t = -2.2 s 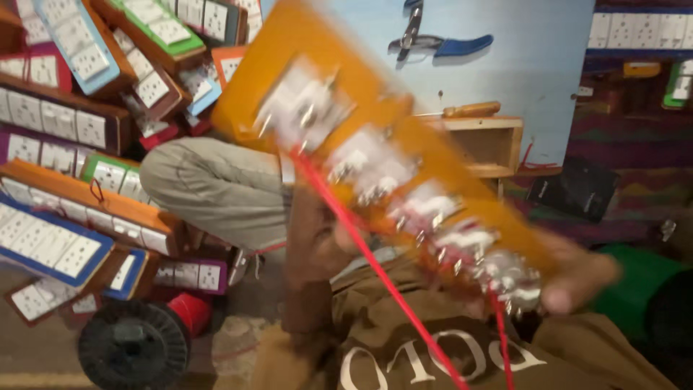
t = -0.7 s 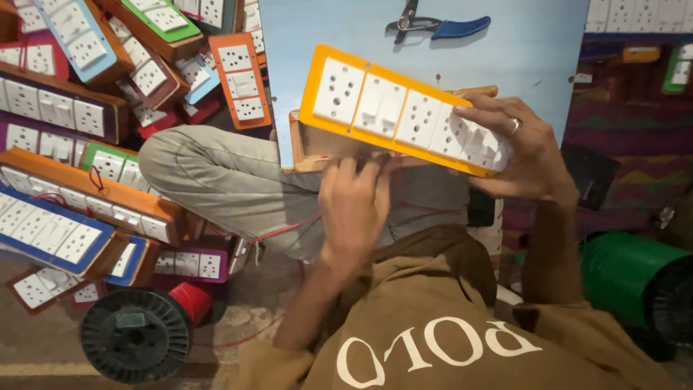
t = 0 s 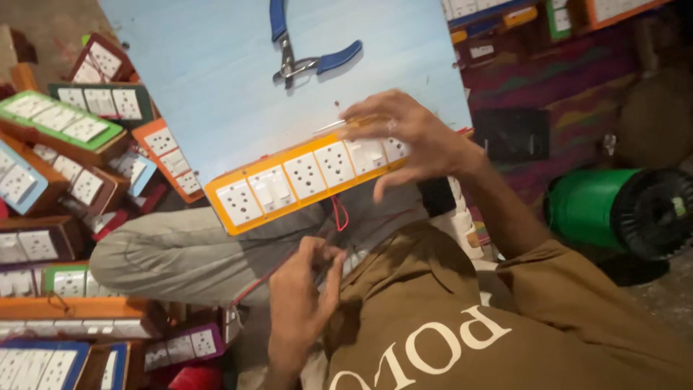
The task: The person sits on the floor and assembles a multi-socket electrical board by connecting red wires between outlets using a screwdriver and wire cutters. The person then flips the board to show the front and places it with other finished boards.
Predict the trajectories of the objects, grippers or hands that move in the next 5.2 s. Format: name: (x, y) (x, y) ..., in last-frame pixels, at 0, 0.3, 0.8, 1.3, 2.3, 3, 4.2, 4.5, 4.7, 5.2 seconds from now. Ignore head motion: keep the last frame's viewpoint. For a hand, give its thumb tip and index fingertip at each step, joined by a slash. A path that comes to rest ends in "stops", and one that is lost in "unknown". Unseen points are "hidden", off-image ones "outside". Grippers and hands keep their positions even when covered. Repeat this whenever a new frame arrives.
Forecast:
yellow socket faceplate: (319, 173) (317, 173) (314, 168) (315, 131) (302, 53) (296, 57) hidden hidden (29, 277) (29, 277)
wooden box of the yellow board: (322, 190) (322, 191) (321, 184) (326, 155) (326, 72) (317, 76) hidden hidden hidden hidden
blue socket faceplate: hidden hidden (545, 16) (525, 36) (467, 97) (465, 95) (289, 91) (293, 83) (285, 88) (281, 88)
wooden box of the blue board: hidden hidden outside (560, 63) (439, 104) (438, 97) (288, 121) (291, 114) (284, 120) (278, 122)
red wire lead: (340, 213) (340, 213) (343, 199) (345, 186) (334, 108) (336, 114) hidden hidden hidden hidden
left hand: (342, 256)/(327, 250) (339, 199)/(291, 143) (343, 199)/(304, 140) (354, 153)/(313, 93) (341, 79)/(302, 9) (338, 81)/(296, 10) unknown

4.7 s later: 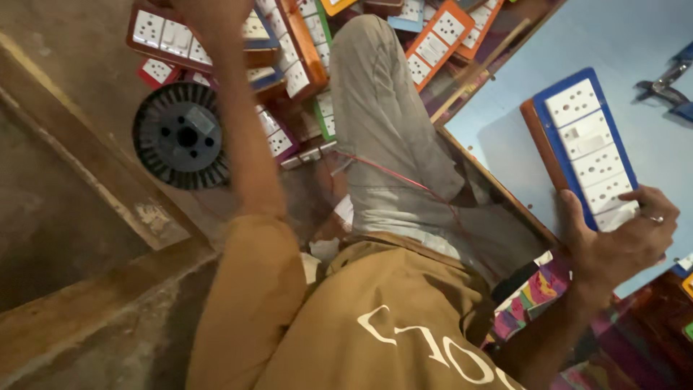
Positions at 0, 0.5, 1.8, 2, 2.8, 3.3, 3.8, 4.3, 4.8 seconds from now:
blue socket faceplate: (596, 165) (601, 163) (610, 161) (610, 158) (613, 161) (611, 163) (613, 158) (618, 156) (611, 154)
wooden box of the blue board: (556, 171) (558, 169) (566, 168) (566, 166) (565, 169) (566, 168) (567, 164) (571, 162) (564, 162)
right hand: (572, 212)/(619, 218) (574, 208)/(626, 212) (583, 207)/(633, 217) (582, 206)/(631, 215) (584, 207)/(636, 213) (584, 205)/(634, 212) (586, 204)/(634, 209) (588, 203)/(639, 209) (589, 202)/(638, 205)

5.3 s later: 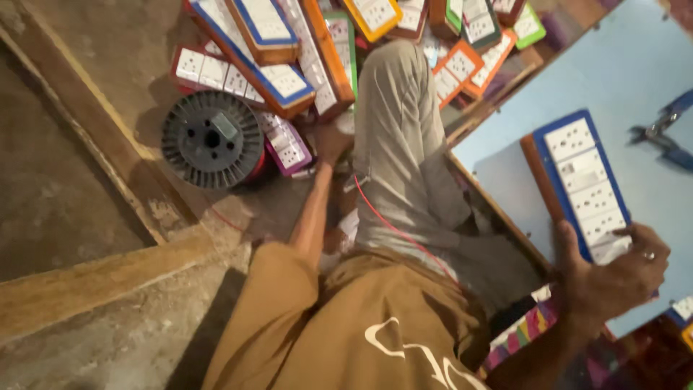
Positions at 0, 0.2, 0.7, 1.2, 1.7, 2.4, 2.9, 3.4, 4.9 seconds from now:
blue socket faceplate: (592, 200) (592, 203) (602, 212) (610, 232) (610, 232) (610, 232) (610, 232) (610, 232) (619, 255)
wooden box of the blue board: (552, 204) (555, 203) (573, 220) (598, 228) (598, 228) (598, 228) (598, 228) (598, 228) (632, 272)
green socket board: (342, 70) (336, 104) (336, 149) hidden (662, 265) outside outside outside outside
left hand: (353, 126)/(344, 121) (330, 149)/(322, 145) (300, 203)/(265, 166) (451, 316)/(517, 211) (519, 269)/(541, 167) (483, 129)/(475, 113) (492, 152)/(480, 121) (512, 168)/(488, 124) (565, 213)/(567, 164)
right hand: (570, 239)/(614, 248) (566, 241)/(607, 251) (583, 238)/(621, 254) (509, 282)/(532, 255) (556, 255)/(534, 236) (459, 227)/(485, 186) (466, 234)/(499, 198) (467, 237)/(504, 201) outside

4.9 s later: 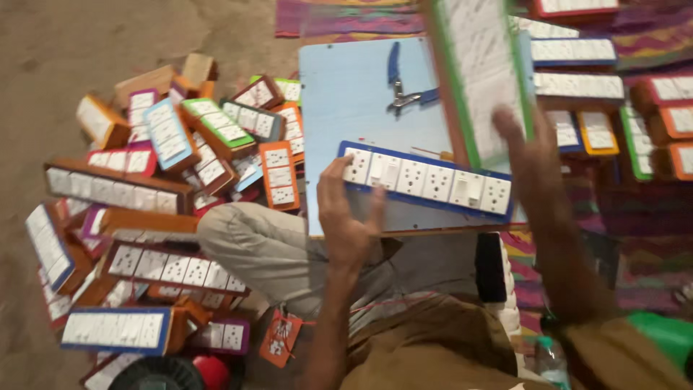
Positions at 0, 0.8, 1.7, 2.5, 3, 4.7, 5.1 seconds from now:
blue socket faceplate: (424, 181) (443, 177) (410, 212) (442, 182) (448, 184) (439, 133) (450, 170)
wooden box of the blue board: (422, 204) (457, 156) (413, 197) (445, 167) (441, 212) (445, 171) hidden
green socket board: (482, 70) (599, 85) hidden hidden hidden hidden hidden
left hand: (376, 187)/(347, 156) (434, 192)/(417, 158) (401, 228)/(398, 196) (441, 205)/(420, 158) (455, 216)/(427, 161) (359, 123)/(356, 127) (401, 154)/(393, 146)
right hand: (499, 114)/(500, 100) outside outside (544, 169)/(540, 174) (548, 175)/(542, 165) (542, 118)/(541, 122) (529, 141)/(543, 138)

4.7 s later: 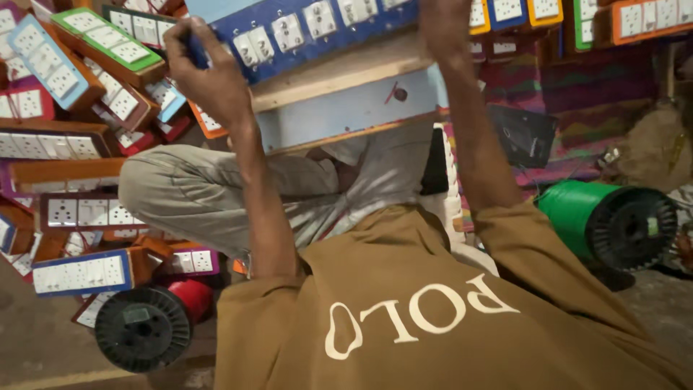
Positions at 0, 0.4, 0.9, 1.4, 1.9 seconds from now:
blue socket faceplate: (305, 24) (326, 73) (322, 67) (321, 58) (319, 60)
left hand: (198, 23)/(201, 29) (262, 60)/(251, 51) (256, 56)/(258, 44) (253, 59)/(252, 43) (256, 54)/(251, 42)
right hand: outside (416, 19)/(433, 13) (277, 177)/(276, 158) (479, 117)/(492, 105) (458, 126)/(508, 80)

